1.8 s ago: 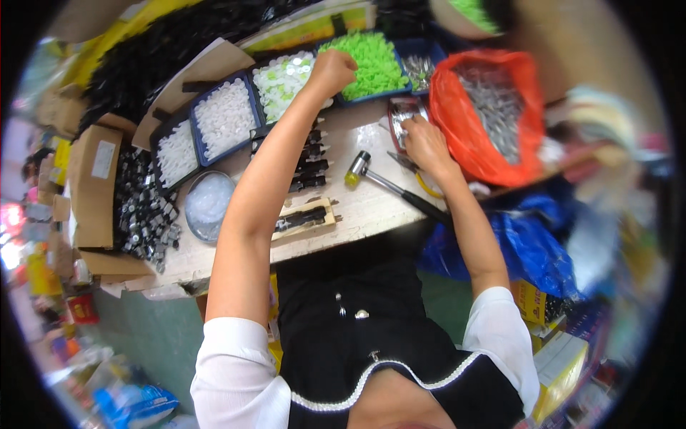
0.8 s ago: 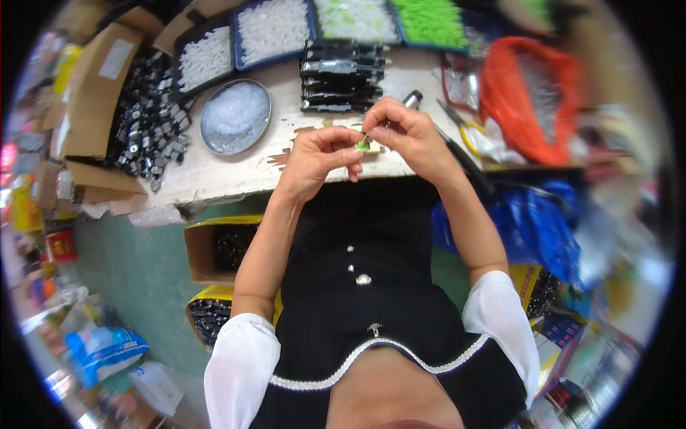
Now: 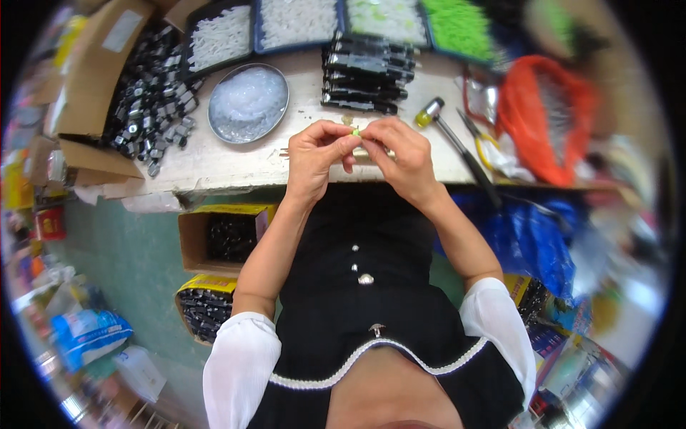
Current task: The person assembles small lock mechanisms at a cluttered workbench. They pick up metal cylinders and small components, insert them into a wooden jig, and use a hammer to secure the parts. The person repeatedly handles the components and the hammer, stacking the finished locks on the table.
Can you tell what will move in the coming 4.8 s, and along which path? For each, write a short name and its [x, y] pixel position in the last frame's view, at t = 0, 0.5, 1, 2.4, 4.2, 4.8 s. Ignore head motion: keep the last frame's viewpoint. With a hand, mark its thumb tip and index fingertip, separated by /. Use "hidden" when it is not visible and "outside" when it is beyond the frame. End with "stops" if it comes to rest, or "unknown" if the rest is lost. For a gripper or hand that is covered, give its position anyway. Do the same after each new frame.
white plastic pin: hidden hidden hidden hidden [225, 32] [226, 109]
left hand: [353, 138]/[351, 131] [330, 144]/[328, 138] [345, 147]/[343, 141] [344, 147]/[346, 124] [236, 31]/[234, 25] [227, 112]/[223, 105]
right hand: [368, 142]/[368, 134] [358, 143]/[359, 135] [363, 142]/[364, 142] [536, 115]/[536, 109] [558, 116]/[560, 112] [552, 104]/[552, 94]

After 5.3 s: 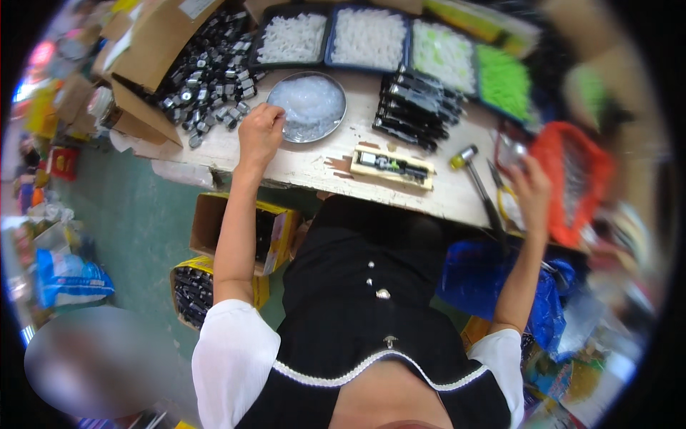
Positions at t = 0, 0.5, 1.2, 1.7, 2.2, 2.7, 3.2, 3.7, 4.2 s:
white plastic pin: [282, 116] [341, 133] [377, 147] [380, 150] [386, 160] hidden hidden hidden hidden
thin metal spring: [517, 163] [411, 164] [396, 158] [395, 160] [393, 162] [415, 167] [411, 167] stops
left hand: [281, 118]/[282, 111] [334, 135]/[338, 127] [371, 150]/[374, 144] [376, 155]/[380, 149] [380, 158]/[382, 157] [380, 165]/[382, 153] [386, 169]/[388, 154] stops
right hand: [514, 167]/[520, 156] [421, 172]/[422, 158] [404, 170]/[405, 156] [406, 171]/[408, 159] [407, 175]/[403, 164] [433, 175]/[436, 163] [429, 172]/[430, 163] [421, 169]/[423, 160] [421, 170]/[422, 161]

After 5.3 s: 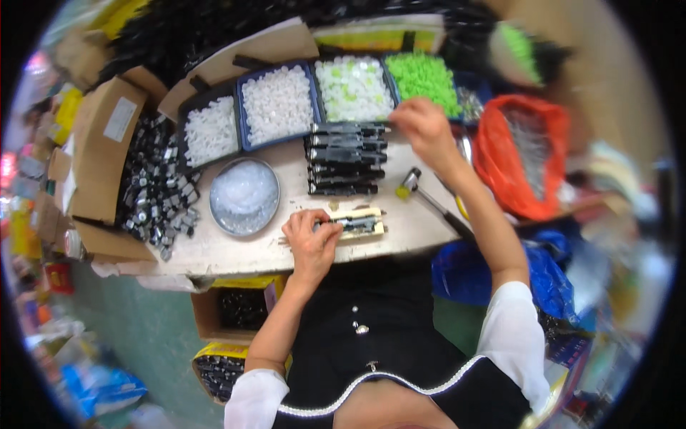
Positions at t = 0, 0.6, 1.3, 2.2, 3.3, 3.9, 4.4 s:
bunch of black plastic strips: hidden hidden [361, 66] [359, 86] stops
black lock cover: hidden hidden [370, 63] [401, 179] [329, 231] [330, 227] [341, 230]
left hand: [338, 231]/[337, 229] [339, 236]/[339, 232] [338, 233]/[337, 231] [353, 234]/[345, 215] [309, 240]/[299, 211] [311, 236]/[315, 211] [314, 231]/[339, 221]
right hand: [402, 123]/[394, 120] [374, 18]/[365, 12] [388, 72]/[387, 59] [395, 137]/[393, 135] [340, 230]/[337, 214] [336, 229]/[332, 213] [425, 199]/[427, 187]

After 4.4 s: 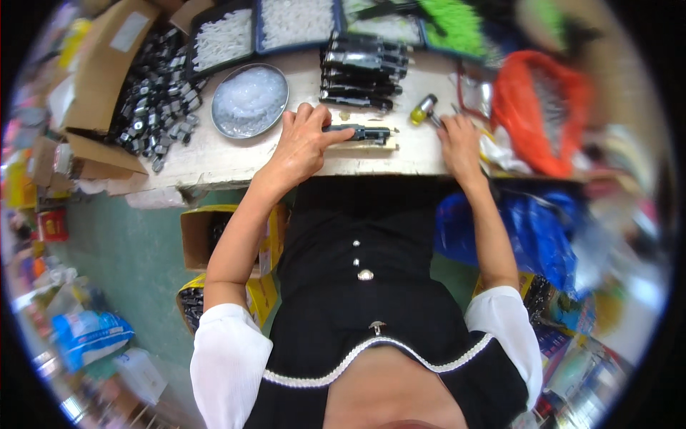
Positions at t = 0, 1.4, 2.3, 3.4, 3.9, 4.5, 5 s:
hammer with yellow tip and black handle: [452, 139] [435, 148] [369, 126] [455, 149] stops
black lock body: [358, 135] [358, 135] [358, 135] [371, 43] [375, 48] stops
black lock cover: [358, 133] [358, 133] [358, 133] [372, 40] [375, 46] [371, 50] [371, 50]
left hand: [321, 141]/[348, 133] [327, 136]/[354, 133] [311, 155]/[291, 116] [352, 43]/[362, 31] [355, 51]/[361, 35] [348, 37]/[345, 24] [265, 56]/[267, 44]
right hand: [440, 132]/[443, 120] [400, 131]/[411, 130] [332, 116]/[342, 116] [438, 137]/[439, 127] [404, 83]/[414, 54] [416, 71]/[424, 50] [445, 41]/[443, 34]

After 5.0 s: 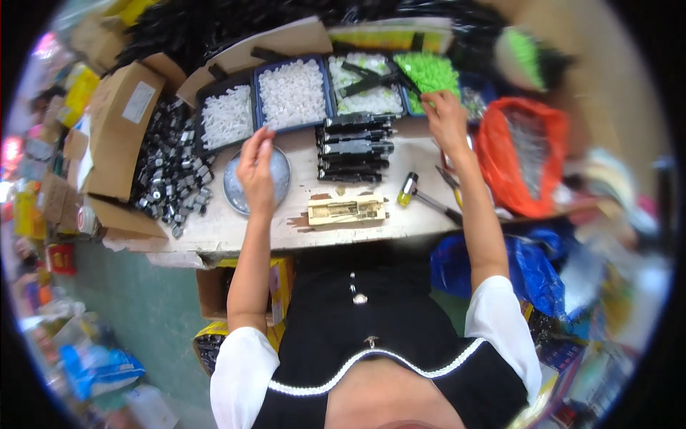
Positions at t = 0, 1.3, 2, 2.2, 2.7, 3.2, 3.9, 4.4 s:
black lock body: [408, 83] hidden [364, 192] [358, 205] [340, 208] stops
small metal cylinder: hidden hidden hidden [198, 220] [305, 211] [320, 209] stops
left hand: [266, 143]/[267, 129] [205, 224]/[197, 218] [206, 209]/[202, 206] [199, 220]/[195, 214] [302, 201]/[304, 198] [316, 205]/[315, 201] [294, 107]/[290, 101] [286, 110]/[287, 103]
right hand: [425, 104]/[423, 97] [414, 58]/[418, 51] [363, 196]/[350, 187] [343, 220]/[332, 205] [341, 209]/[336, 201] [343, 211]/[339, 203] [456, 150]/[455, 148] [459, 141]/[455, 135]

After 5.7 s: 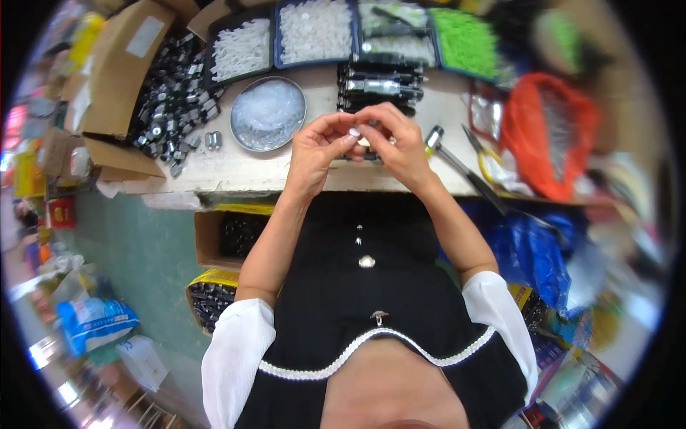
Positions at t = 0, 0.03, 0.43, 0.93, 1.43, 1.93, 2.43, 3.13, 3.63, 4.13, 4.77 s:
small white plastic cap: [354, 132] [353, 132] [351, 135] [348, 152] hidden hidden hidden hidden hidden hidden hidden
small translucent plastic piece: hidden hidden hidden hidden hidden hidden [365, 32] [386, 148] [371, 143] [366, 145] [363, 148]
left hand: [353, 137]/[355, 121] [352, 138]/[355, 121] [351, 143]/[356, 131] [337, 149]/[337, 137] [346, 150]/[344, 137] [358, 46]/[361, 42] [366, 25]/[364, 23] [379, 149]/[381, 144] [363, 152]/[366, 145] [359, 154]/[362, 149] [351, 153]/[353, 141]
right hand: [362, 131]/[360, 124] [363, 130]/[362, 123] [359, 138]/[360, 132] [357, 149]/[357, 146] [384, 140]/[384, 135] [486, 120]/[485, 115] [481, 109]/[480, 104] [405, 126]/[402, 120] [377, 128]/[374, 125] [370, 139]/[366, 135] [373, 154]/[374, 149]

